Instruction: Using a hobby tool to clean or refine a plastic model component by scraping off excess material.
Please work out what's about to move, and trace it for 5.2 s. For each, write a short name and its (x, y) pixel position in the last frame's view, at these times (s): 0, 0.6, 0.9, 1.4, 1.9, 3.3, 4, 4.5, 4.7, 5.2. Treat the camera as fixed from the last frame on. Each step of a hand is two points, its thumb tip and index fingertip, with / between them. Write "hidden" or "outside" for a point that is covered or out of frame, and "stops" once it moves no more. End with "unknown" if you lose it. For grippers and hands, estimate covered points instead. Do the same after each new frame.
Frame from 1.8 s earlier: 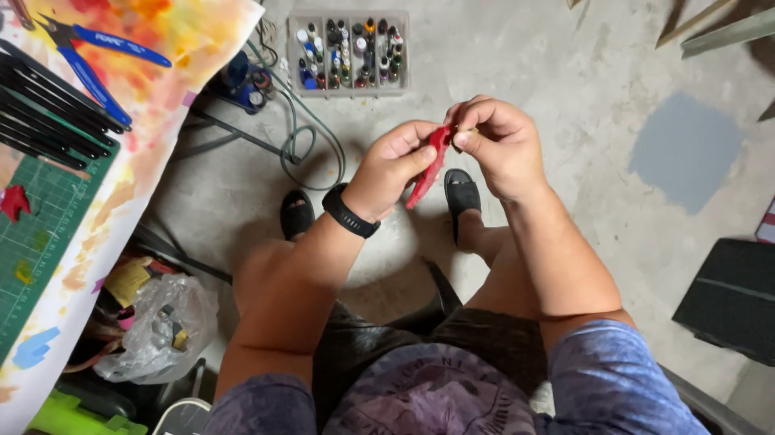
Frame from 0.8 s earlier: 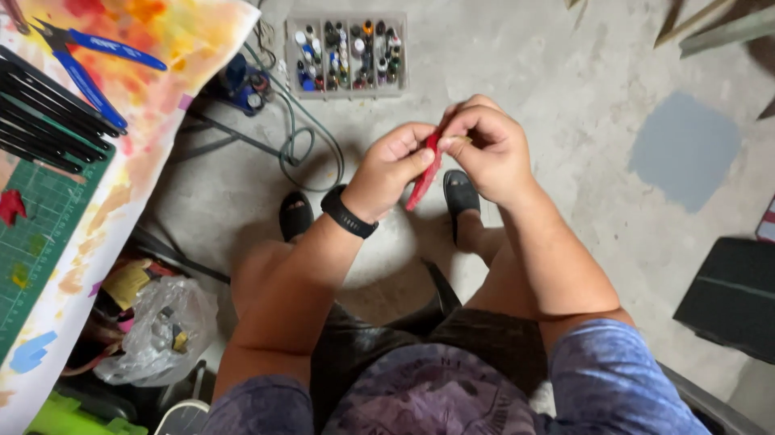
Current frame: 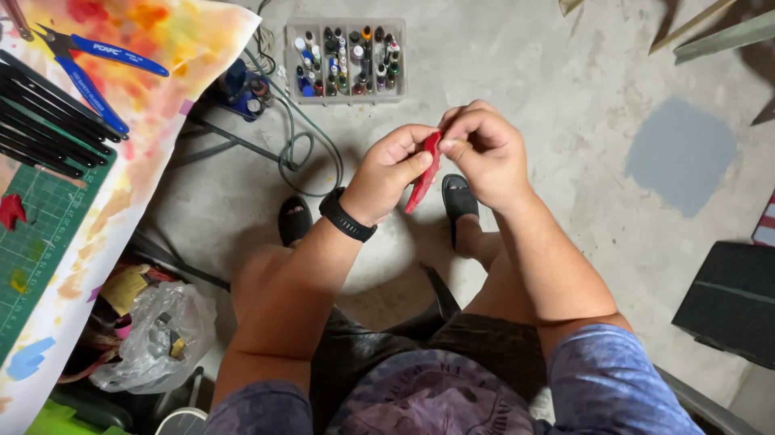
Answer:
red plastic model limb: (424, 175) (428, 168) (429, 158) (401, 148) (404, 143) (384, 137) (385, 140) (377, 132) (382, 127) (396, 125)
small yellow-backed sandpaper scrap: (456, 131) (461, 124) (487, 118) (482, 110) (477, 111) hidden hidden (418, 171) (416, 174) (419, 164)
left hand: (430, 155)/(440, 135) (431, 155)/(445, 130) (426, 150)/(449, 127) (392, 115)/(420, 127) (414, 160)/(432, 116) (381, 119)/(400, 104) (382, 116)/(401, 103) (371, 109)/(383, 95) (370, 107)/(375, 89) (396, 127)/(378, 118)
right hand: (441, 140)/(450, 140) (461, 120)/(471, 120) (493, 107)/(501, 108) (486, 96)/(495, 102) (482, 97)/(491, 104) (403, 186)/(378, 166) (403, 197)/(380, 192) (409, 172)/(408, 162) (406, 178)/(400, 160) (418, 151)/(414, 142)

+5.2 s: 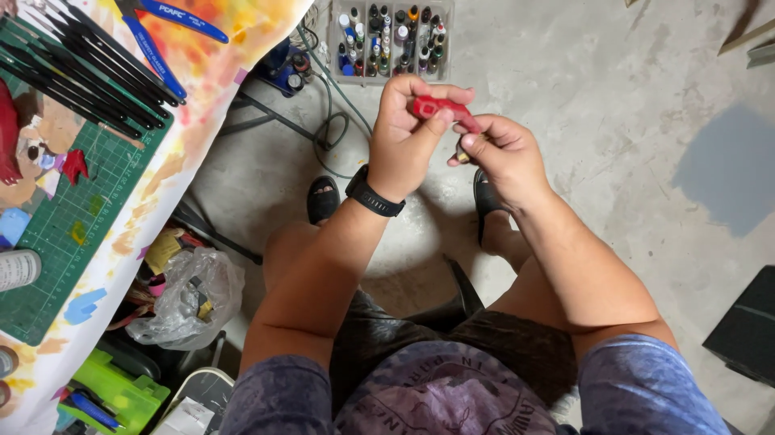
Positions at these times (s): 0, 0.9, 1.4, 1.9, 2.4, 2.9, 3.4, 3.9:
red plastic model limb: (446, 110) (471, 129) (479, 142) (479, 132) (475, 141) (473, 141) (467, 139) (473, 135)
small yellow-backed sandpaper scrap: (463, 152) (505, 117) (512, 124) (496, 132) (494, 134) (509, 121) (503, 132) hidden
left hand: (448, 111)/(429, 100) (472, 127)/(475, 131) (491, 142)/(483, 142) (472, 138)/(488, 123) (479, 147)/(479, 129) (476, 149)/(473, 130) (468, 142)/(470, 132) (469, 141)/(471, 132)
right hand: (464, 139)/(460, 129) (508, 110)/(511, 102) (509, 122)/(513, 112) (493, 130)/(500, 122) (493, 131)/(501, 130) (516, 111)/(518, 113) (491, 129)/(498, 130) (490, 128)/(497, 131)

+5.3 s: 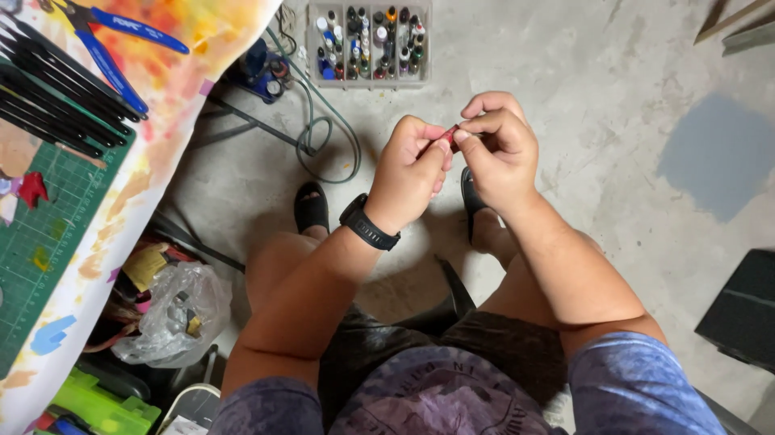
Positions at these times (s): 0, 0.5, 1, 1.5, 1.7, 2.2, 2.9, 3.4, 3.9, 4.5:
red plastic model limb: (443, 139) (439, 147) (448, 139) (454, 150) (458, 151) (460, 159) (460, 146) (455, 138) (454, 153) (470, 150)
small yellow-backed sandpaper scrap: (458, 128) (461, 128) (482, 126) (480, 143) (480, 144) (478, 141) (484, 139) (479, 141) (476, 149) hidden
left hand: (442, 143)/(444, 134) (446, 145)/(444, 137) (451, 142)/(449, 134) (456, 154)/(459, 142) (457, 156)/(462, 144) (464, 163)/(468, 151) (453, 153)/(453, 141) (450, 146)/(454, 130) (461, 155)/(465, 143) (472, 159)/(488, 130)
right hand: (461, 127)/(467, 127) (461, 127)/(470, 127) (488, 115)/(494, 120) (484, 138)/(488, 134) (490, 138)/(491, 136) (483, 143)/(486, 140) (494, 130)/(497, 131) (490, 133)/(494, 129) (484, 133)/(485, 134) (490, 118)/(487, 122)

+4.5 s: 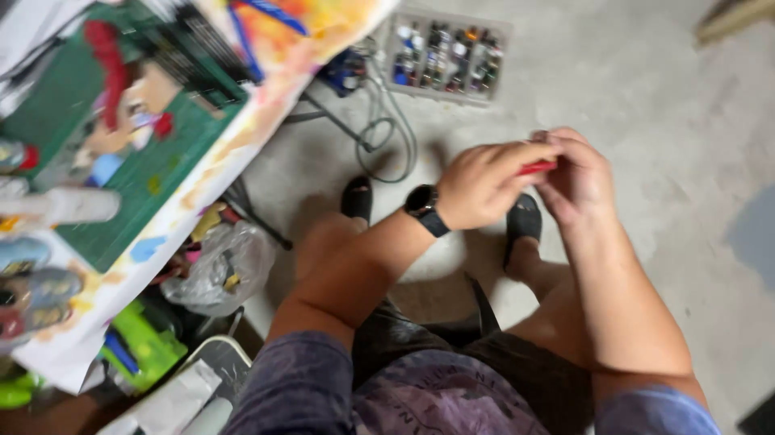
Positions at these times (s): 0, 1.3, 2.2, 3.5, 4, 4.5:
red plastic model limb: (535, 167) hidden hidden (433, 226) (439, 246) (436, 240)
small yellow-backed sandpaper scrap: hidden (168, 174) (140, 158) stops
left hand: (535, 176)/(558, 151) (403, 133)/(398, 132) (375, 140)/(387, 143) (244, 394)/(250, 386) (245, 399)/(239, 403) (331, 262)/(323, 265)
right hand: (557, 144)/(553, 147) (147, 184)/(134, 169) (401, 206)/(399, 190) (422, 231)/(421, 219) (442, 234)/(425, 228) (436, 224)/(415, 224)

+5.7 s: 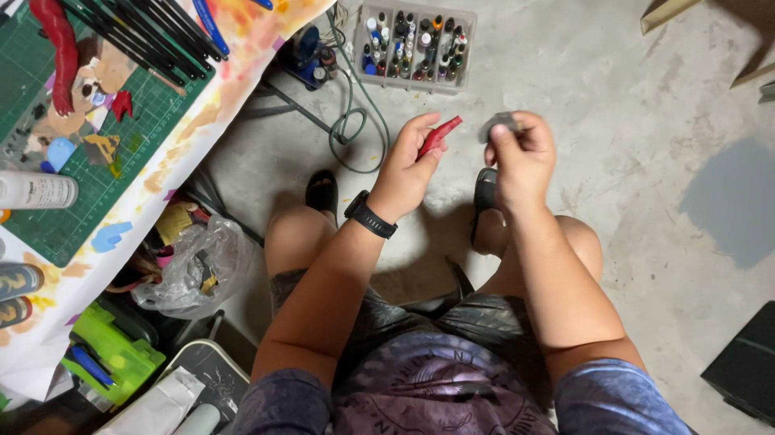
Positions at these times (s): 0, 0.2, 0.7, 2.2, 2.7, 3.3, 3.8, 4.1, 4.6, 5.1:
red plastic model limb: (437, 137) (435, 132) (449, 139) (447, 155) (442, 162) (446, 177) (448, 161) (462, 152) (453, 148) (455, 143)
gray folded sandpaper piece: (499, 124) (507, 133) (483, 142) (443, 158) (457, 143) (455, 161) (451, 149) (453, 167) (439, 168) (490, 111)
left hand: (436, 149)/(437, 121) (431, 149)/(440, 118) (445, 163)/(458, 130) (450, 167)/(458, 154) (447, 169)/(457, 154) (450, 193)/(460, 157) (444, 180)/(460, 149) (455, 186)/(470, 135) (446, 190)/(452, 138) (445, 182)/(461, 136)
right hand: (496, 129)/(504, 121) (509, 140)/(519, 129) (490, 140)/(495, 126) (448, 151)/(447, 147) (460, 139)/(460, 140) (456, 155)/(455, 152) (454, 148)/(458, 145) (448, 173)/(453, 176) (441, 170)/(441, 164) (494, 109)/(497, 118)

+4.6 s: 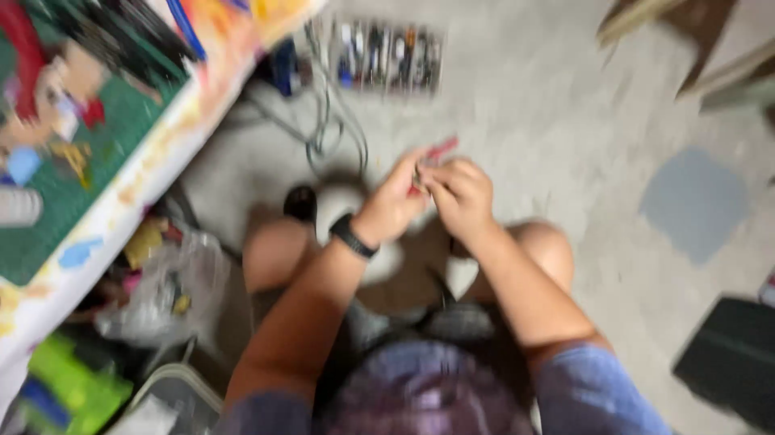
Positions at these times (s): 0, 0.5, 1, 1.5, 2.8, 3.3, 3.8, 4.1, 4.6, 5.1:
red plastic model limb: (432, 157) (434, 152) (419, 141) (411, 147) (421, 158) (416, 155) (424, 159) (420, 154) (445, 174) (444, 170)
gray folded sandpaper piece: (420, 176) (466, 121) (484, 145) (454, 159) (469, 173) (454, 162) (456, 174) (453, 171) (462, 163) (483, 167)
left hand: (426, 197)/(430, 147) (426, 189)/(439, 145) (417, 156)/(434, 141) (421, 153)/(421, 137) (426, 163)/(430, 153) (426, 161)/(430, 150) (433, 166)/(433, 162) (429, 158)/(432, 155) (447, 178)/(452, 172) (444, 176)/(441, 169)
right hand: (422, 179)/(422, 173) (469, 119)/(472, 128) (497, 144)/(496, 133) (458, 156)/(460, 147) (455, 184)/(463, 180) (442, 172)/(467, 136) (445, 163)/(454, 166) (444, 165)/(453, 164) (460, 159)/(465, 156) (490, 148)/(488, 148)

